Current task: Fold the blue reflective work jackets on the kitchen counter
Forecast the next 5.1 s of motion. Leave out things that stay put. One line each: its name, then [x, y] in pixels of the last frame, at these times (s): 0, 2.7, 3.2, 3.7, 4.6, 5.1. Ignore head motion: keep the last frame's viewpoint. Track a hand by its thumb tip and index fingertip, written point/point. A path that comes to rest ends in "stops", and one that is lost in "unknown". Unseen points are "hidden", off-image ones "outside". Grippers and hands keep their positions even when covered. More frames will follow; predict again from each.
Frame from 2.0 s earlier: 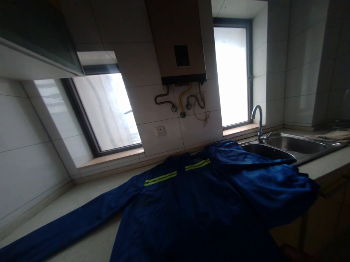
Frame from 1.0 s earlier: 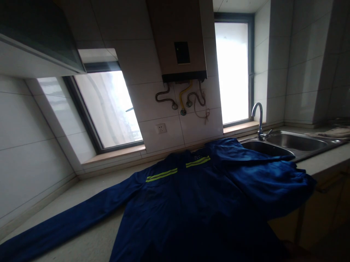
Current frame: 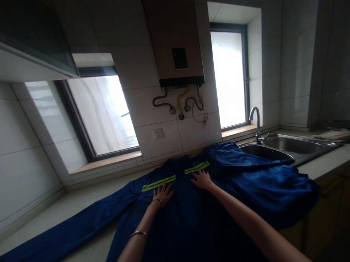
blue work jacket with reflective stripes: [185, 205] hidden hidden [190, 219] stops
left hand: [174, 192]/[172, 184] [189, 239]/[185, 217] [188, 240]/[186, 218] [185, 246]/[198, 233] [204, 253]/[192, 227] outside/[201, 232]

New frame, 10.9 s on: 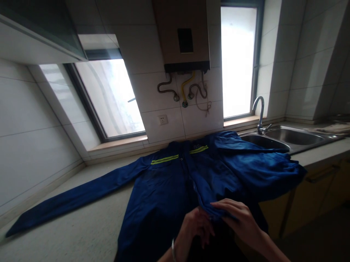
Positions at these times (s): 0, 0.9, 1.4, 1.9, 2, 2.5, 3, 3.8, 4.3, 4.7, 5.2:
blue work jacket with reflective stripes: [191, 187] [190, 185] [189, 185] [190, 184] [189, 184] [189, 184] [189, 183] [189, 182] stops
right hand: [222, 217]/[212, 207] [224, 205]/[213, 199] [219, 200]/[210, 192] [217, 199]/[206, 193] [215, 197]/[204, 191] [204, 198]/[197, 192] [205, 198]/[198, 192] [204, 200]/[197, 197] [202, 200]/[198, 199] [204, 186]/[204, 186] [203, 181]/[203, 180]

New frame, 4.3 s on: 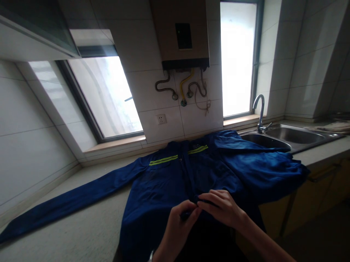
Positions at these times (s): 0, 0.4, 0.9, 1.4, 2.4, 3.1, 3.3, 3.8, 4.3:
left hand: [200, 209]/[199, 213] [186, 199]/[188, 200] [192, 190]/[197, 184] [196, 187]/[198, 186] [190, 190]/[201, 190] [195, 189]/[199, 189] [195, 190]/[199, 190] [196, 197]/[201, 194] [195, 201]/[203, 196]
right hand: [204, 206]/[199, 205] [206, 190]/[206, 190] [205, 185]/[204, 183] [203, 188]/[206, 187] [203, 191]/[205, 189] [201, 191]/[202, 187] [202, 192]/[203, 188] [210, 196]/[206, 197] [211, 196]/[205, 197]

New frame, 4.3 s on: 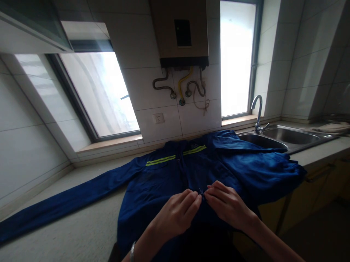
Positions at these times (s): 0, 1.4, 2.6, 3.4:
left hand: [194, 205]/[202, 200] [197, 212]/[204, 202] [199, 205]/[199, 217] [207, 202]/[202, 206]
right hand: [211, 199]/[205, 200] [208, 204]/[205, 204] [207, 213]/[203, 214] [207, 214]/[202, 223]

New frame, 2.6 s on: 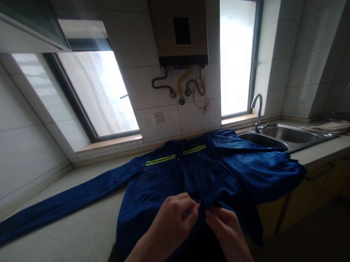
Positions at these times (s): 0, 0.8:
left hand: [198, 206]/[198, 217] [206, 202]/[201, 206]
right hand: [207, 213]/[203, 215] [206, 214]/[202, 223]

